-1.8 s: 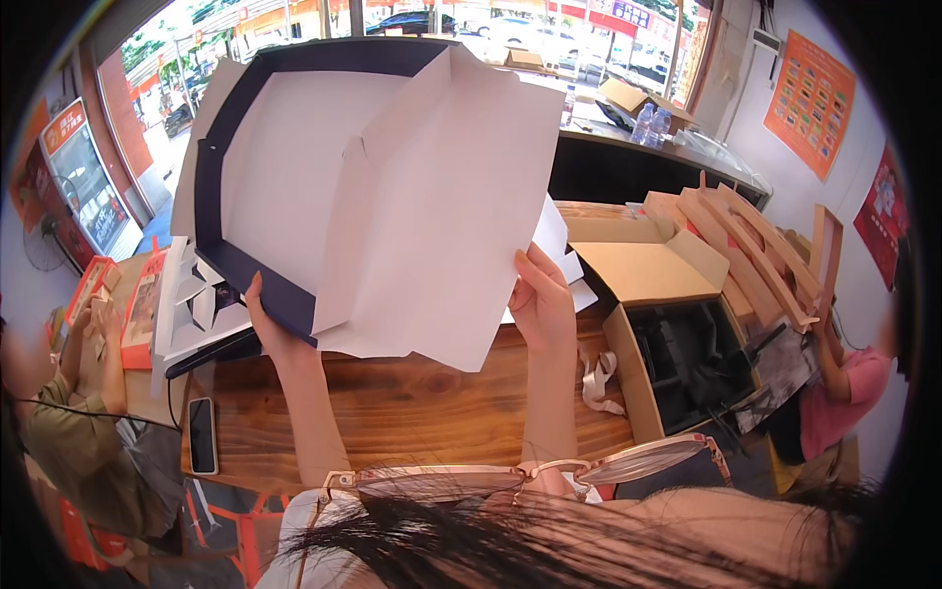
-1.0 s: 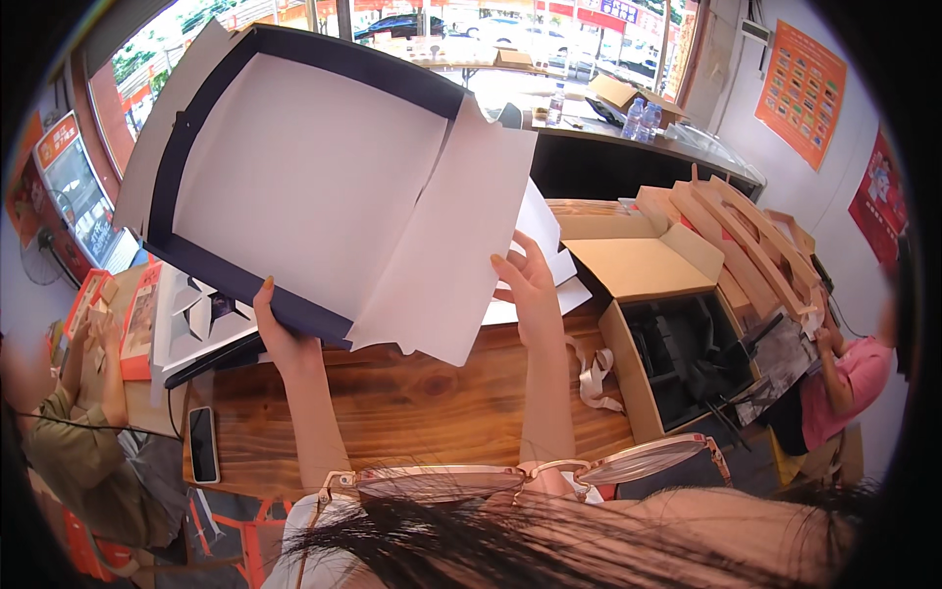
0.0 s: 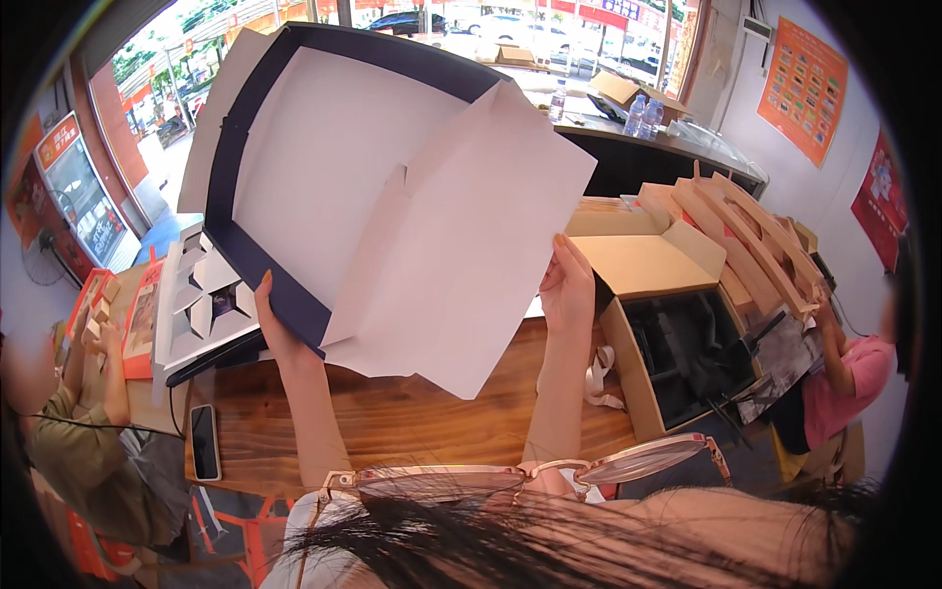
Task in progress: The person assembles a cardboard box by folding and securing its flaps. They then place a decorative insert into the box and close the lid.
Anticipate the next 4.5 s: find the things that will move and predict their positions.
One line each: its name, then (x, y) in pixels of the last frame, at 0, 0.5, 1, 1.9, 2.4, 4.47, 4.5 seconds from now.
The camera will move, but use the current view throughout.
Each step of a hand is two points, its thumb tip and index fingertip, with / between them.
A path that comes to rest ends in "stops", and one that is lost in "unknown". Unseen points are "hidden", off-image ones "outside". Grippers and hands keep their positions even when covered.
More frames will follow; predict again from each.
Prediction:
navy and white cardboard box: (368, 203) (339, 191) (321, 189) (325, 193) (300, 188) (280, 194) (280, 194)
left hand: (266, 277)/(279, 259) (273, 280)/(288, 260) (306, 288)/(286, 270) (318, 290)/(293, 272) (292, 287)/(261, 277) (257, 294)/(233, 290) (256, 294)/(232, 291)
right hand: (561, 235)/(545, 228) (529, 247)/(544, 232) (483, 255)/(494, 269) (480, 265)/(489, 277) (500, 263)/(502, 278) (503, 288)/(481, 251) (502, 287)/(481, 253)

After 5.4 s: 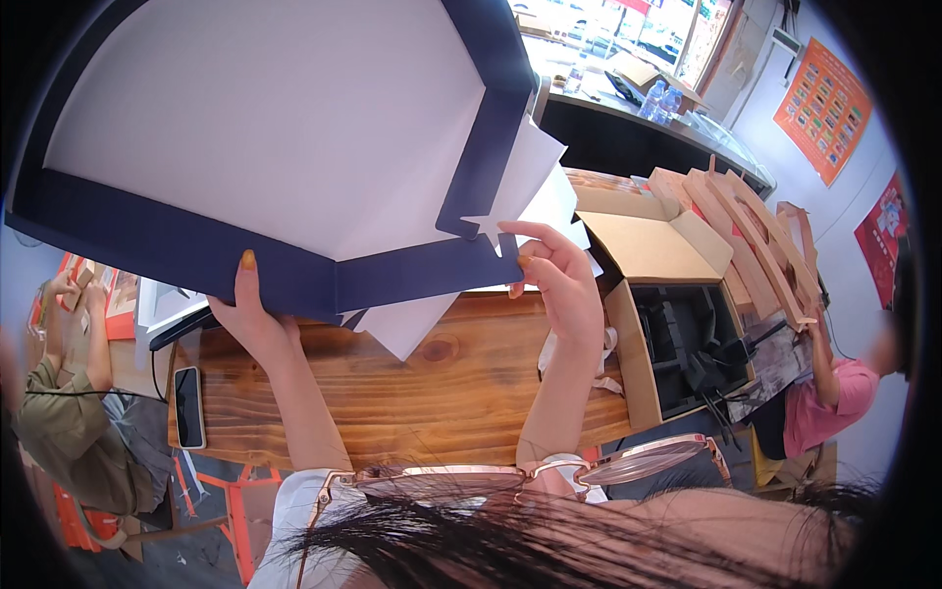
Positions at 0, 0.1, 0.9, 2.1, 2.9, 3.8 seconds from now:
navy and white cardboard box: (287, 140) (288, 142) (291, 143) (296, 122) (529, 93) (492, 127)
left hand: (246, 254)/(221, 249) (244, 255)/(220, 249) (245, 255)/(222, 247) (329, 237)/(336, 210) (273, 236)/(281, 233) (307, 236)/(285, 231)
right hand: (526, 263)/(504, 230) (526, 264)/(504, 228) (527, 261)/(506, 226) (372, 279)/(378, 236) (647, 227)/(629, 215) (669, 242)/(655, 223)

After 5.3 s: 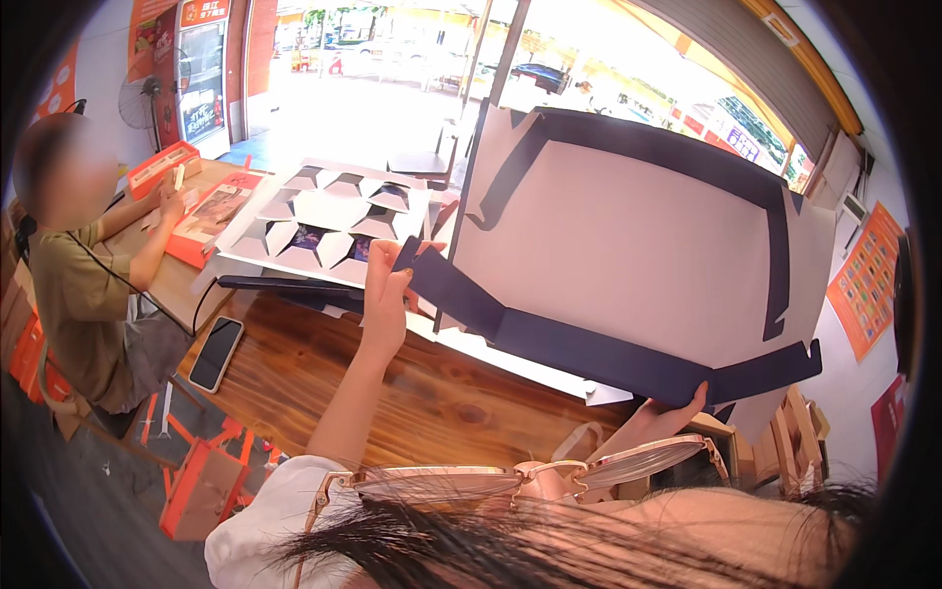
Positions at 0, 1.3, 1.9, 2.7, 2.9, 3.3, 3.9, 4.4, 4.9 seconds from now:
navy and white cardboard box: (626, 258) (591, 259) (586, 251) (567, 243) (550, 238) (507, 201) (552, 193) (576, 217) (559, 203)
left hand: (404, 265)/(402, 256) (391, 269)/(408, 253) (382, 259)/(375, 217) (392, 258)/(380, 213) (397, 259)/(385, 217) (381, 245)/(353, 210) (375, 240)/(350, 212) (400, 250)/(382, 222) (404, 250)/(381, 220)
right hand: (707, 388)/(699, 371) (690, 383)/(687, 363) (660, 354)/(666, 344) (589, 321)/(615, 309) (557, 320)/(569, 307) (590, 324)/(605, 321) (617, 329)/(625, 307) (626, 347)/(629, 318) (636, 336)/(637, 319)

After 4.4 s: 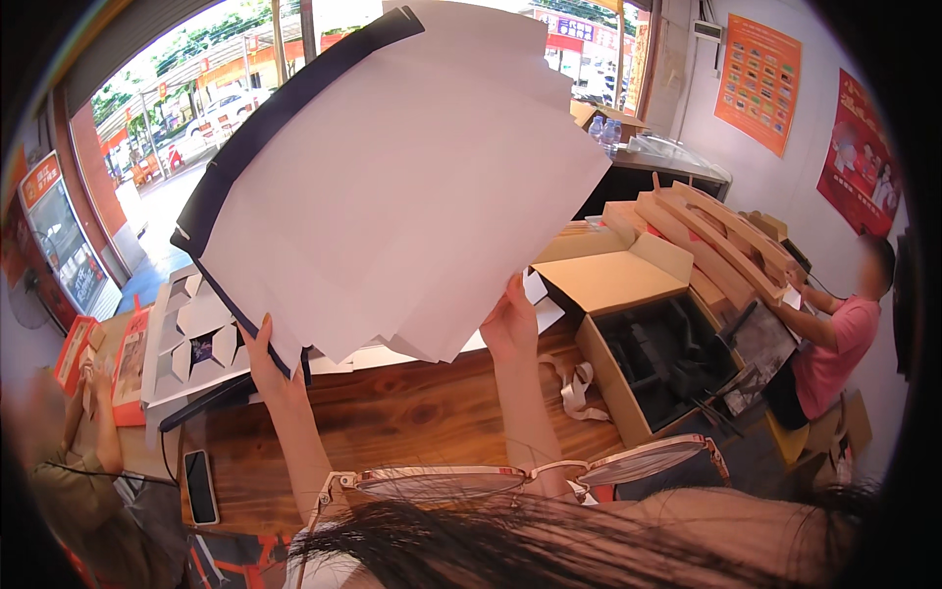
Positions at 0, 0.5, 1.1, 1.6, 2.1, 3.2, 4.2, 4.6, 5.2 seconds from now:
navy and white cardboard box: (397, 191) (373, 190) (300, 201) (383, 197) (454, 204) (486, 198) (458, 252) (410, 246) (343, 191)
left hand: (268, 318)/(246, 300) (270, 317)/(242, 299) (277, 328)/(237, 325) (370, 327)/(334, 303) (413, 328)/(415, 310) (306, 316)/(324, 300) (321, 309)/(322, 302) (279, 305)/(284, 294) (259, 313)/(258, 299)
right hand: (517, 280)/(505, 251) (520, 264)/(514, 246) (361, 347)/(363, 318) (440, 296)/(443, 275) (488, 270)/(494, 254) (584, 271)/(566, 256) (624, 286)/(592, 269) (636, 275)/(594, 249) (529, 266)/(519, 250)

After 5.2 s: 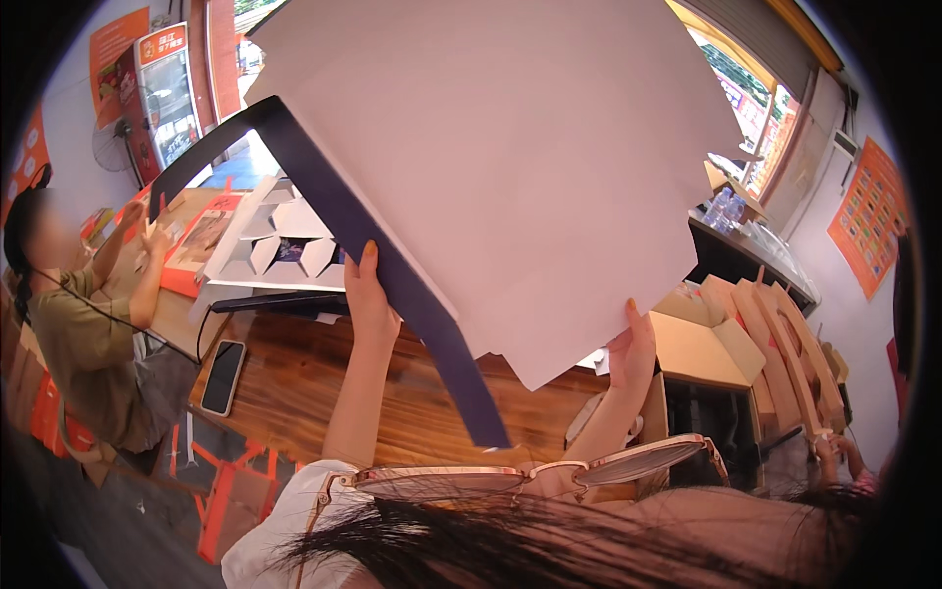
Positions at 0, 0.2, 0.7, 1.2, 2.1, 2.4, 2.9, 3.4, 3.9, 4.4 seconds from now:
navy and white cardboard box: (493, 162) (495, 162) (540, 206) (570, 228) (582, 204) (592, 210) (559, 211) (582, 215) (534, 193) (363, 156)
left hand: (365, 243)/(366, 229) (371, 253)/(365, 231) (417, 254)/(378, 233) (411, 269)/(407, 244) (410, 256)/(409, 225) (421, 262)/(404, 235) (380, 242)/(387, 224) (412, 251)/(421, 232) (397, 276)/(403, 242) (188, 195)/(207, 183)
right hand: (633, 303)/(626, 283) (629, 300)/(634, 284) (659, 317)/(663, 299) (691, 332)/(685, 313) (699, 338)/(676, 316) (709, 347)/(691, 323) (703, 343)/(683, 320) (707, 342)/(683, 319) (685, 316)/(664, 290) (492, 242)/(478, 226)

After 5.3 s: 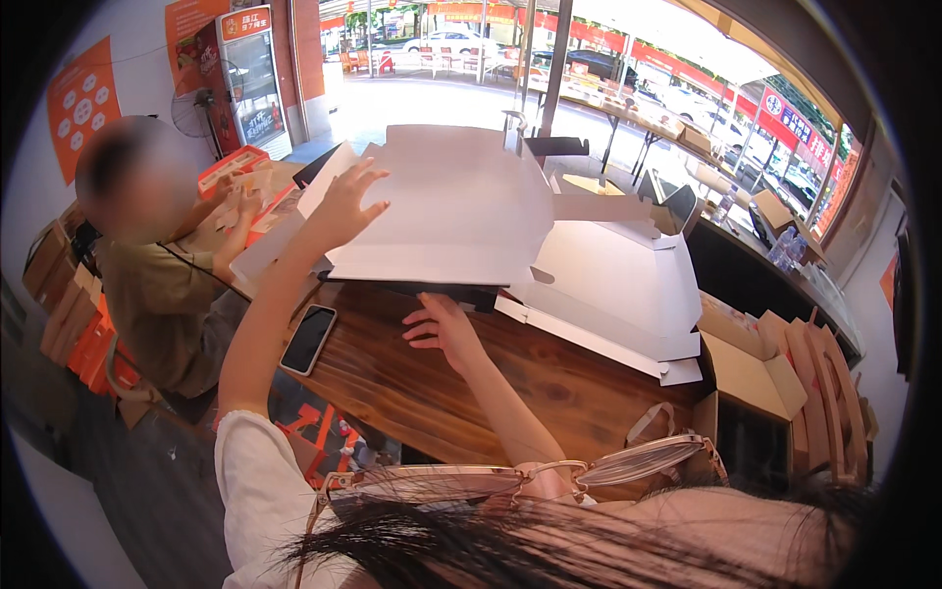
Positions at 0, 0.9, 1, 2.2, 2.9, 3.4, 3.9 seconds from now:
left hand: (386, 208)/(381, 175) (443, 268)/(452, 222) (455, 264)/(466, 221) (537, 368)/(545, 359) (545, 369)/(551, 358) (548, 365)/(551, 353) (541, 367)/(543, 356)
right hand: (425, 295)/(417, 301) (553, 333)/(541, 333) (567, 329)/(556, 328) (575, 321)/(578, 320) (542, 318)/(543, 311) (540, 326)/(543, 317) (538, 329)/(543, 318)

